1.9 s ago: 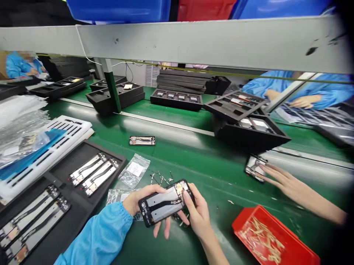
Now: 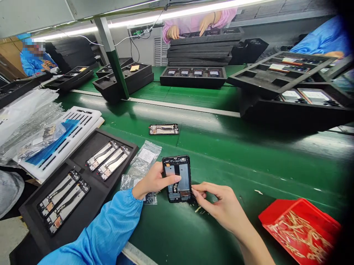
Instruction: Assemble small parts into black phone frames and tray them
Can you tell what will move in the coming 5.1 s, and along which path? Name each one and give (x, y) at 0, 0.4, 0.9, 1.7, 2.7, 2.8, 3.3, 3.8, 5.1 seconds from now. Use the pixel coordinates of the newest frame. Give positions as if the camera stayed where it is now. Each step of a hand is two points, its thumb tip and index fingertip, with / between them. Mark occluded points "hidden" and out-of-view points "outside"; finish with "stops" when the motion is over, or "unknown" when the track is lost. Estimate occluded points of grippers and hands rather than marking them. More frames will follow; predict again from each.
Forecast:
black phone frame with flex cable: (177, 179) (177, 180) (176, 179) (174, 171) (174, 173) (175, 175) (171, 170) (173, 175) (169, 182)
black phone frame with flex cable: (164, 130) (164, 130) (164, 130) (164, 130) (164, 130) (164, 130) (164, 130) (164, 130) (196, 141)
left hand: (181, 178)/(176, 176) (181, 177)/(177, 175) (181, 177)/(175, 179) (174, 163)/(171, 161) (176, 169)/(172, 166) (176, 169)/(173, 165) (170, 164)/(167, 158) (176, 171)/(172, 166) (165, 181)/(191, 177)
right hand: (193, 191)/(189, 193) (191, 192)/(189, 197) (190, 190)/(191, 198) (195, 182)/(190, 178) (191, 185)/(192, 189) (190, 186)/(192, 190) (195, 183)/(191, 182) (190, 188)/(193, 196) (204, 147)/(201, 134)

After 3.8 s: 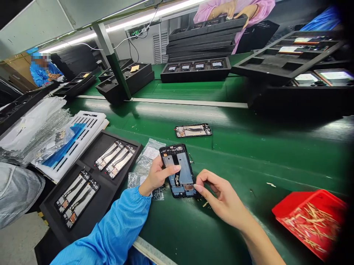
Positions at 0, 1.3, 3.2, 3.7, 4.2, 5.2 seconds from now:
black phone frame with flex cable: (178, 171) (174, 178) hidden hidden (211, 168) (208, 169)
black phone frame with flex cable: (193, 130) (201, 136) hidden hidden (233, 178) (233, 178)
left hand: (180, 166)/(176, 162) (170, 176)/(196, 171) unknown
right hand: (196, 183)/(200, 191) (210, 141)/(206, 129) unknown

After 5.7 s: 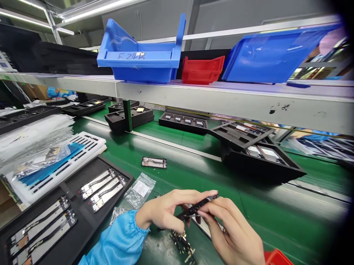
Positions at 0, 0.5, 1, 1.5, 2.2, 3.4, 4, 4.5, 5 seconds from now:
black phone frame with flex cable: (191, 210) (188, 207) (190, 204) (187, 205) (188, 208) (133, 159) (128, 156) (129, 155) (153, 232)
black phone frame with flex cable: (154, 163) (154, 163) (154, 163) (154, 163) (154, 163) (154, 163) (173, 172) (186, 178) outside
left hand: (187, 239)/(214, 194) (181, 233)/(211, 191) (182, 230)/(210, 187) unknown
right hand: (207, 209)/(199, 212) (200, 206)/(198, 204) (195, 209)/(186, 211) (195, 203)/(193, 201) (202, 197)/(198, 198) (159, 198)/(161, 206) (176, 172)/(179, 165) (191, 181)/(199, 185) outside

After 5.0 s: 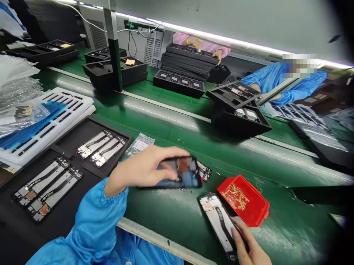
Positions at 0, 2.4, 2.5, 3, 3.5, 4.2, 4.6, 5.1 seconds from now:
black phone frame with flex cable: (170, 173) (165, 218) (165, 218) (165, 218) (165, 218) (165, 218) (165, 218) (162, 214)
small thin strip part: hidden (174, 206) (174, 206) (178, 206) (182, 206) (183, 211) (178, 213) hidden
left hand: (176, 177)/(192, 159) (181, 202)/(172, 206) (181, 202)/(173, 206) (178, 202)/(179, 199) (188, 210)/(182, 216) (191, 220)/(183, 207) (179, 218)/(175, 198) (161, 235)/(169, 199)
right hand: (231, 229)/(228, 221) (180, 217)/(178, 216) (180, 218)/(177, 217) (184, 214)/(181, 210) (214, 217)/(210, 208) (222, 214)/(218, 208) (185, 217)/(182, 216) (178, 215)/(178, 220)

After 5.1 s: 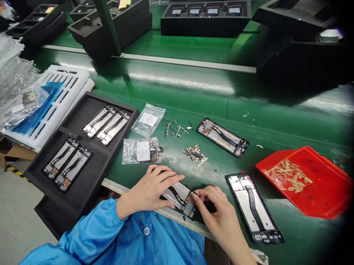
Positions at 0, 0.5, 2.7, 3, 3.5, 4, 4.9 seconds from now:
black phone frame with flex cable: (175, 193) (176, 196) (220, 240) (202, 207) (201, 201) (199, 203) (202, 205)
left hand: (175, 211)/(184, 178) (174, 209)/(185, 181) (215, 230)/(205, 203) (192, 191)/(188, 191) (183, 187)/(186, 198) (189, 191)/(182, 204) (199, 204)/(197, 198)
right hand: (195, 194)/(195, 199) (194, 197)/(193, 198) (244, 246)/(230, 228) (221, 213)/(214, 214) (216, 207)/(211, 207) (211, 206)/(210, 207) (209, 208)/(209, 210)

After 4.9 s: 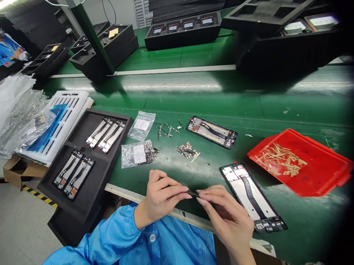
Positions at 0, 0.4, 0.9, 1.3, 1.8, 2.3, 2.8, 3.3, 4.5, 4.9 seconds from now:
black phone frame with flex cable: (191, 194) (192, 195) (186, 190) (188, 193) (190, 196) (189, 196) (187, 205) (193, 144) (202, 88) (202, 88)
black phone frame with flex cable: (212, 132) (212, 132) (212, 132) (212, 132) (212, 132) (212, 132) (212, 132) (212, 132) (243, 152) (180, 197)
left hand: (190, 194)/(188, 190) (188, 191)/(188, 190) (181, 189)/(189, 185) (187, 194)/(189, 189) (185, 193)/(189, 192) (184, 193)/(187, 191) (183, 188)/(186, 188) (178, 139)/(189, 134) (191, 141)/(202, 117) (156, 186)/(164, 175)
right hand: (201, 198)/(199, 199) (201, 199)/(200, 195) (198, 196)/(191, 192) (197, 198)/(198, 193) (206, 203)/(202, 201) (201, 200)/(203, 201) (202, 195)/(200, 194) (225, 203)/(245, 194) (205, 163)/(200, 159) (197, 168)/(200, 169)

